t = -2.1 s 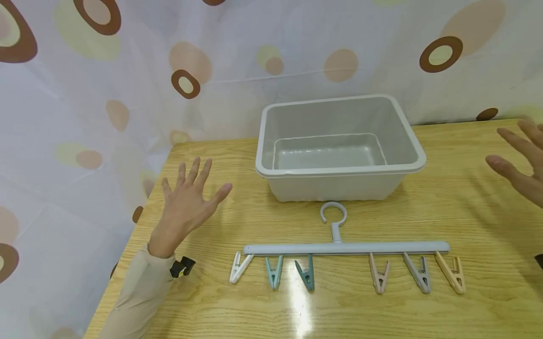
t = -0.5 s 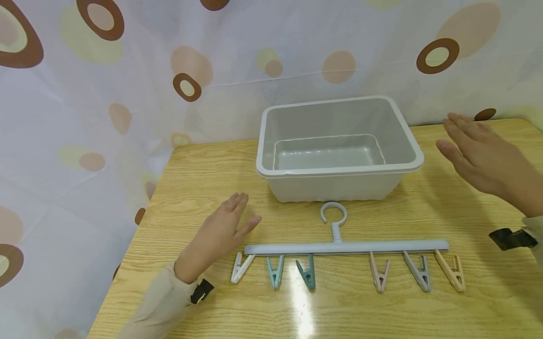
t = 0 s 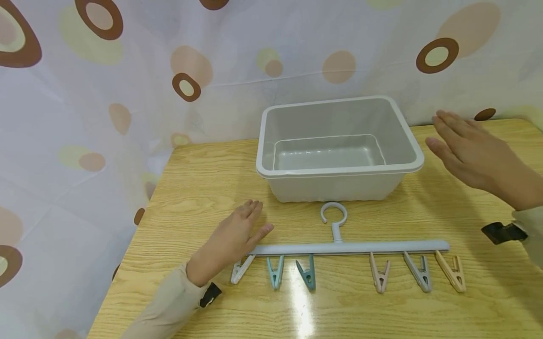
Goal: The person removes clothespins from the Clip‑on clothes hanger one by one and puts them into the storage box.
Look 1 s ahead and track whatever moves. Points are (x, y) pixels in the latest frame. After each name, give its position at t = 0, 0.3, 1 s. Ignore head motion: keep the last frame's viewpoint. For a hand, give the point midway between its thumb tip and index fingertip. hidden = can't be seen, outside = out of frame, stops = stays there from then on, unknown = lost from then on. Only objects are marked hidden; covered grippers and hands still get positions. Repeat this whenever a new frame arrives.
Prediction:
left hand: (273, 213) (280, 218) (300, 226)
right hand: (434, 130) (426, 129) (418, 132)

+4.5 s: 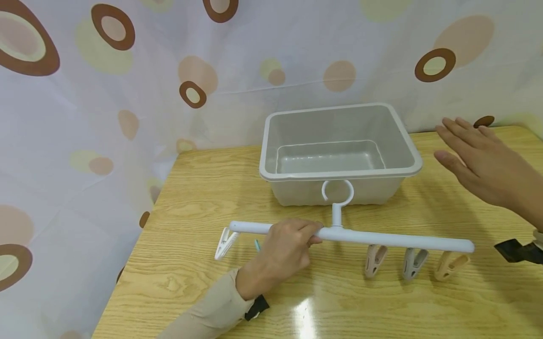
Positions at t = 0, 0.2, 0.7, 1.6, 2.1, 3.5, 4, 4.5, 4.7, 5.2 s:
pale blue clip hanger: (339, 234) (339, 238) (341, 235) (331, 202) (343, 195) (329, 190) stops
yellow clothespin: (450, 266) (449, 269) (457, 266) (449, 221) hidden hidden (477, 150) (467, 144) (462, 141) (449, 135)
gray clothespin: (413, 264) (413, 268) (418, 266) (412, 223) (422, 214) (401, 211) stops
pale pink clothespin: (374, 261) (374, 265) (378, 262) (371, 224) (382, 216) (365, 213) stops
left hand: (326, 230) (326, 233) (327, 231) (316, 202) (327, 193) (313, 191) stops
right hand: (438, 140) (442, 141) (452, 143) (463, 195) unknown

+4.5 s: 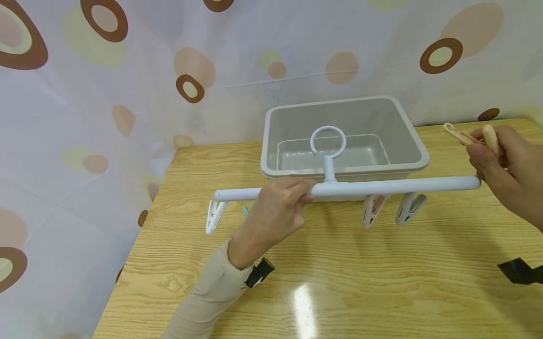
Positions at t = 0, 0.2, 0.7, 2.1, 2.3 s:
yellow clothespin: (475, 138) (470, 135) (456, 129) (370, 131) (365, 125)
gray clothespin: (409, 209) (408, 209) (406, 208) (406, 223) (405, 224)
pale pink clothespin: (372, 212) (372, 212) (371, 211) (370, 223) (370, 223)
right hand: (469, 141) (464, 140) (451, 136) (374, 138) (372, 133)

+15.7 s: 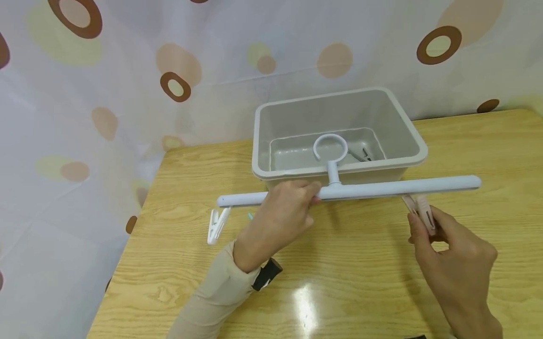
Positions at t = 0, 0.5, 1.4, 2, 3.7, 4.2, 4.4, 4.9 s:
pale blue clip hanger: (338, 191) (338, 189) (333, 186) (334, 189) (338, 186) (331, 177) (332, 180) (347, 158)
pale pink clothespin: (423, 213) (420, 215) (407, 186) (403, 138) hidden hidden hidden hidden
dark teal clothespin: hidden hidden hidden hidden (294, 239) (292, 219) (291, 210) (288, 182)
left hand: (321, 198) (321, 197) (318, 193) (322, 192) (325, 192) (320, 179) (320, 180) (297, 199)
right hand: (417, 210) (413, 214) (404, 196) (408, 151) (405, 121) (349, 175) (346, 182) (358, 166)

